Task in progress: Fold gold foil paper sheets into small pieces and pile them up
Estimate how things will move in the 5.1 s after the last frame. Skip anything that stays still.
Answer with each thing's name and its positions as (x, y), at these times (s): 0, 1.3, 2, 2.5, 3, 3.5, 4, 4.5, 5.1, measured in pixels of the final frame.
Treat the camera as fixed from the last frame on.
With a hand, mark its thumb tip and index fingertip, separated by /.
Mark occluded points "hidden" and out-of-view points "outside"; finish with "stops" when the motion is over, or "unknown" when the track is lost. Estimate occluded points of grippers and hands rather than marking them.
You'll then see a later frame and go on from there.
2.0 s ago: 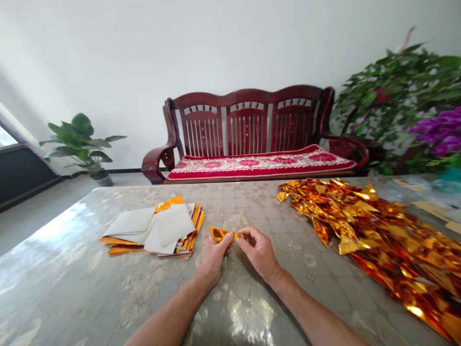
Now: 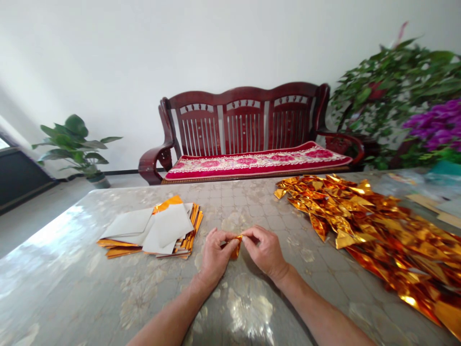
folded gold foil piece: (237, 246) (235, 247) (235, 247) (239, 234) (239, 234) (236, 239) stops
right hand: (244, 236)/(241, 239) (238, 234)/(236, 236) (237, 238)/(237, 239) (250, 223)/(250, 227) (250, 224)/(251, 227) (248, 235)/(244, 236) (250, 236)/(241, 237) (253, 238)/(239, 237) (246, 243)/(241, 247)

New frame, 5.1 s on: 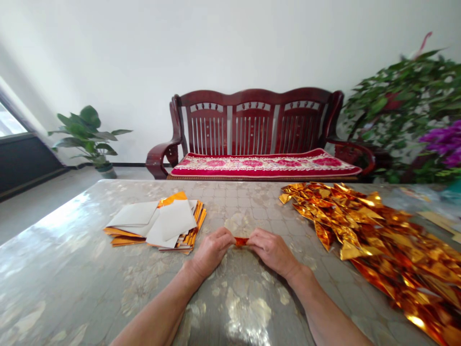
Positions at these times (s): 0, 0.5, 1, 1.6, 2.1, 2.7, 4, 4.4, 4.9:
left hand: (233, 241)/(237, 247) (234, 244)/(240, 247) (237, 244)/(241, 245) (238, 246)/(243, 246) (238, 247)/(243, 250) (234, 240)/(237, 235) (236, 241)/(235, 247) stops

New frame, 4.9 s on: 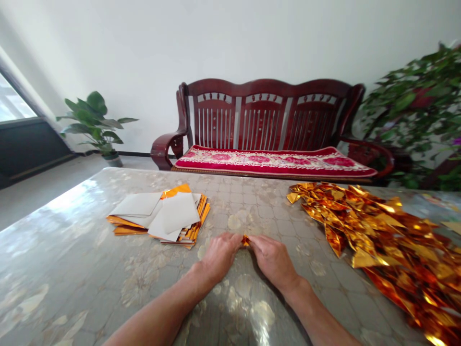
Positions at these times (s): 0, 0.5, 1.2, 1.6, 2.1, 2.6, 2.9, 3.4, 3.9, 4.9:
left hand: (240, 243)/(240, 246) (242, 246)/(241, 251) (244, 246)/(244, 252) (239, 238)/(242, 242) (241, 234)/(248, 234) (239, 234)/(247, 232) (240, 233)/(245, 234) (240, 234)/(246, 237) (241, 233)/(245, 238) (243, 237)/(246, 244)
right hand: (252, 241)/(244, 242) (253, 243)/(246, 247) (252, 245)/(247, 253) (253, 239)/(245, 235) (255, 239)/(245, 232) (254, 236)/(246, 230) (253, 237)/(245, 232) (252, 238)/(245, 235) (253, 237)/(246, 237) (253, 237)/(249, 242)

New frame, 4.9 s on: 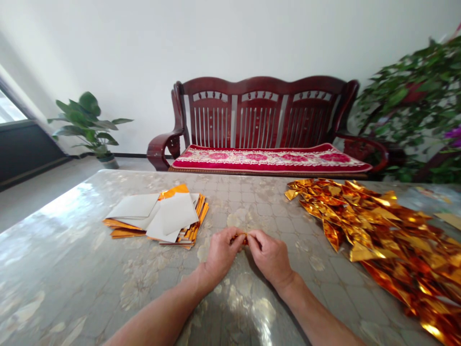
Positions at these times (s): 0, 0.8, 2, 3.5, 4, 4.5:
left hand: (242, 236)/(245, 242) (239, 239)/(244, 236) (238, 229)/(240, 229) (237, 238)/(243, 239) (238, 235)/(238, 237) (243, 241)/(239, 235)
right hand: (252, 235)/(249, 240) (252, 239)/(245, 236) (249, 243)/(249, 221) (253, 239)/(246, 241) (257, 238)/(249, 238) (258, 238)/(250, 239)

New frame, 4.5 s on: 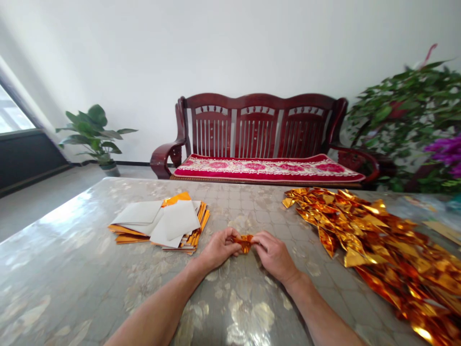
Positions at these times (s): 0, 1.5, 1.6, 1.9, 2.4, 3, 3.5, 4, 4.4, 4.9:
folded gold foil piece: (244, 242) (244, 248) (244, 248) (244, 239) (244, 236) (245, 239) (255, 225) (301, 213) (346, 221) hidden
left hand: (243, 247)/(239, 241) (242, 248)/(244, 257) (242, 248)/(244, 256) (235, 241)/(243, 245) (233, 237)/(240, 240) (235, 239)/(241, 242) (232, 236)/(235, 223) (233, 238)/(241, 233) (236, 239)/(243, 242) (236, 240)/(242, 245)
right hand: (257, 244)/(250, 245) (250, 247)/(243, 252) (250, 247)/(242, 249) (253, 245)/(244, 242) (259, 244)/(248, 236) (258, 241)/(252, 243) (271, 230)/(264, 231) (308, 218)/(303, 217) (349, 223)/(345, 221) (352, 226)/(349, 223)

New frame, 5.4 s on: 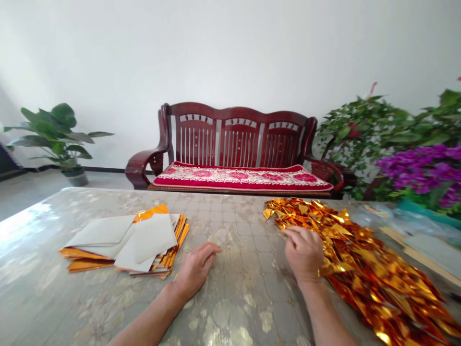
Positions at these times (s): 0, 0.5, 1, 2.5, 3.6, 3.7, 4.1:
white-backed gold foil sheet: (155, 237) (155, 237) (154, 241) (215, 261) (222, 244) stops
left hand: (213, 253)/(220, 253) (171, 220)/(169, 210) (157, 233)/(152, 230) (210, 255)/(212, 257) (219, 258)/(219, 261) stops
right hand: (293, 234)/(283, 232) (265, 246)/(255, 248) (264, 245)/(255, 247) (238, 265)/(220, 260) (235, 257)/(231, 260) stops

